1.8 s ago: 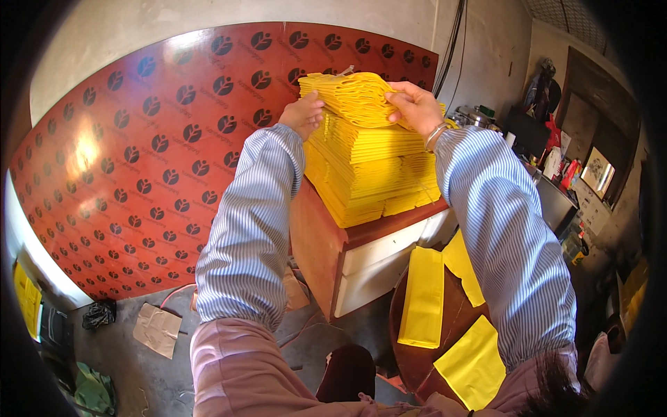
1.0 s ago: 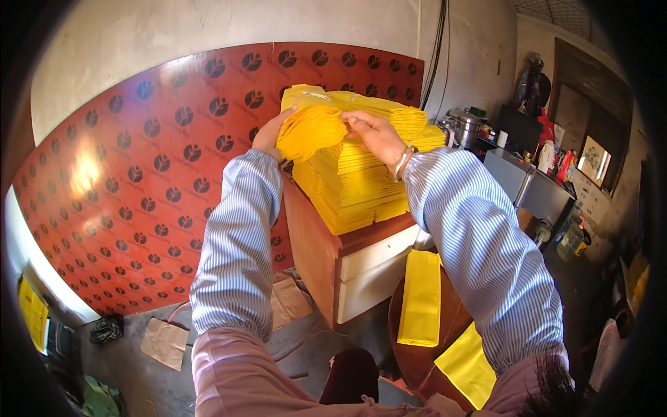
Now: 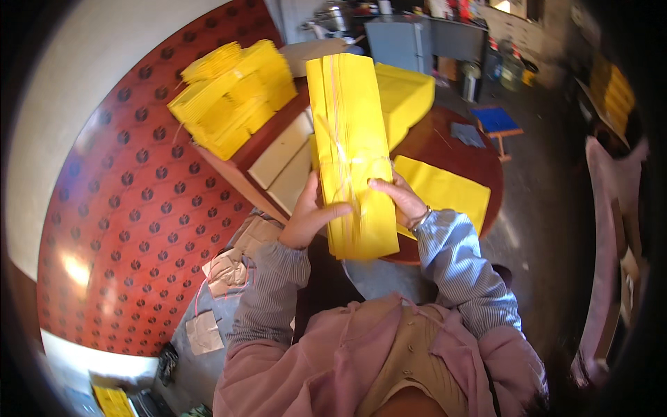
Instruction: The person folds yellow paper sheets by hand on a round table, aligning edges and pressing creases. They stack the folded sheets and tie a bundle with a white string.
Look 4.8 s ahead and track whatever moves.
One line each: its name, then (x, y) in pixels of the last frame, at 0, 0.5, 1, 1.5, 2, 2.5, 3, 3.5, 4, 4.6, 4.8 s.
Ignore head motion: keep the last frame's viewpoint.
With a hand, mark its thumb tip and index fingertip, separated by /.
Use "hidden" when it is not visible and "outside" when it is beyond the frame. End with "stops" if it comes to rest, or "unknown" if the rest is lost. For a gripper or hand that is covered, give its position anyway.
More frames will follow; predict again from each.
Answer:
tied bundle of folded yellow paper: (352, 158) (434, 183) (437, 187) (440, 215) (440, 212) (443, 211) (453, 221) (459, 224) (470, 229) (440, 213) (446, 182)
left hand: (350, 207)/(336, 165) (413, 175)/(416, 162) (412, 166)/(421, 172) (422, 188)/(428, 196) (418, 198)/(423, 203) (414, 185)/(424, 192) (416, 237)/(420, 204) (431, 225)/(440, 216) (439, 209)/(442, 205) (421, 209)/(423, 203) (430, 182)/(431, 178)
right hand: (370, 181)/(363, 162) (440, 174)/(422, 171) (444, 170)/(423, 168) (450, 197)/(433, 193) (447, 193)/(429, 190) (449, 186)/(427, 187) (456, 200)/(435, 200) (457, 199)/(437, 196) unknown

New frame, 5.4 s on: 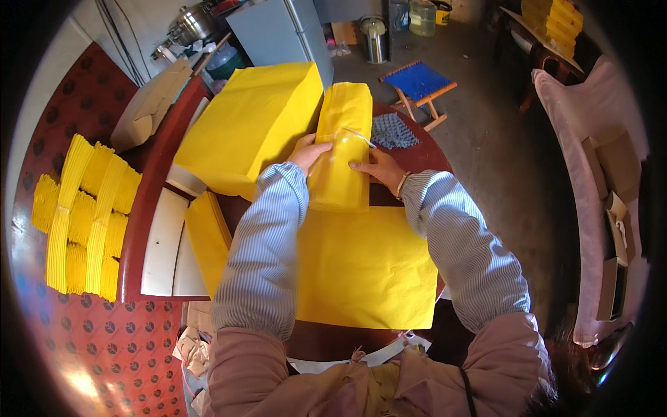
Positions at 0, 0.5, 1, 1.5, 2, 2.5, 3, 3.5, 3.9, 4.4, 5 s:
white string: (352, 133) (352, 133) (352, 133) (356, 131) (370, 104) (365, 145) (375, 151) (337, 133) (331, 123) (358, 198) (358, 198)
grey-blue patterned cloth: (393, 131) (388, 130) (411, 137) (434, 147) stops
folded yellow paper sheet: hidden hidden hidden hidden hidden hidden hidden hidden hidden (344, 138) (374, 106)
left hand: (332, 141)/(333, 136) (321, 146)/(313, 131) (321, 138)/(318, 119) (341, 156)/(333, 129) (344, 159)/(338, 123) (339, 156)/(321, 119) (341, 156)/(343, 130) (303, 122)/(306, 129) (288, 122)/(305, 134) (319, 209)/(316, 197) (345, 321)/(363, 300)
right hand: (349, 161)/(354, 151) (403, 143)/(403, 134) (398, 153)/(396, 139) (365, 124)/(364, 123) (397, 89)/(396, 88) (383, 157)/(385, 155) (399, 170)/(399, 163) (367, 137)/(364, 129) (352, 130)/(356, 138) (348, 120)/(357, 125) (397, 85)/(388, 78)

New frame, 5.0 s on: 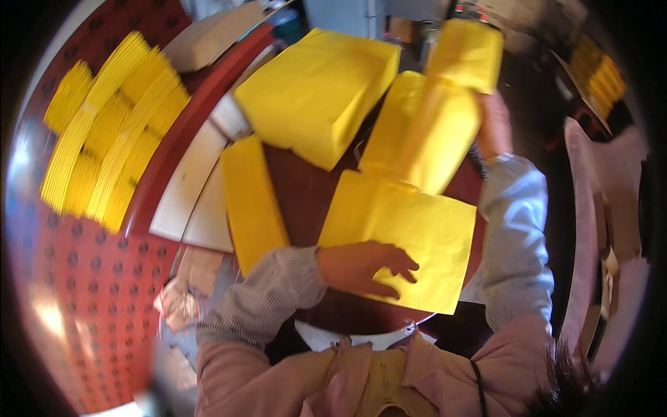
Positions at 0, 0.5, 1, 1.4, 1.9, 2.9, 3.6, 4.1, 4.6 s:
folded yellow paper sheet: (453, 104) (409, 246) (244, 233) (253, 205) (253, 222) (279, 242) (257, 206) (256, 207) (259, 213)
left hand: (393, 292)/(413, 273) (327, 243)/(356, 201) (194, 175)/(211, 164) (228, 148)/(235, 142) (167, 178)/(167, 138) (286, 280)/(293, 255) (239, 157)/(242, 151) (240, 158)/(239, 153) (273, 177)/(254, 154)
right hand: (479, 94)/(471, 86) (458, 245)/(444, 215) (252, 216)/(245, 206) (254, 186)/(254, 185) (275, 235)/(267, 219) (323, 326)/(323, 291) (264, 249)/(277, 226) (264, 248)/(273, 235) (265, 245)/(269, 238)

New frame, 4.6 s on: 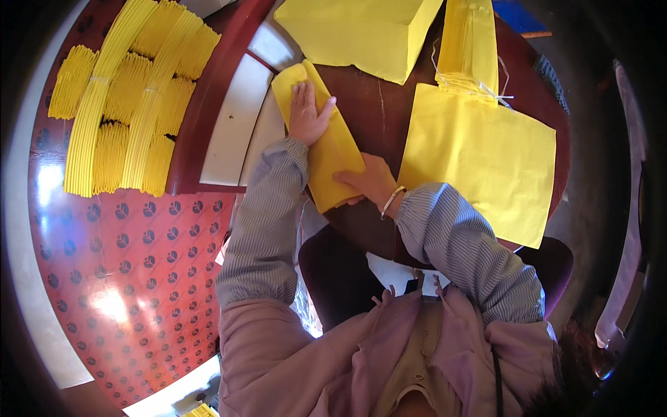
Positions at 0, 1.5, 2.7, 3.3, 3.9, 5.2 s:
folded yellow paper sheet: (323, 141) (351, 141) (321, 140) (319, 133) stops
left hand: (333, 101)/(306, 81) (353, 95)/(329, 71) (350, 194)/(334, 163) (354, 187)/(337, 160) (348, 190)/(346, 172) (286, 85)/(278, 88)
right hand: (336, 174)/(339, 166) (309, 80)/(315, 78) (379, 179)/(372, 146) (381, 167)/(373, 148) (387, 164)/(380, 152) (357, 197)/(339, 177)

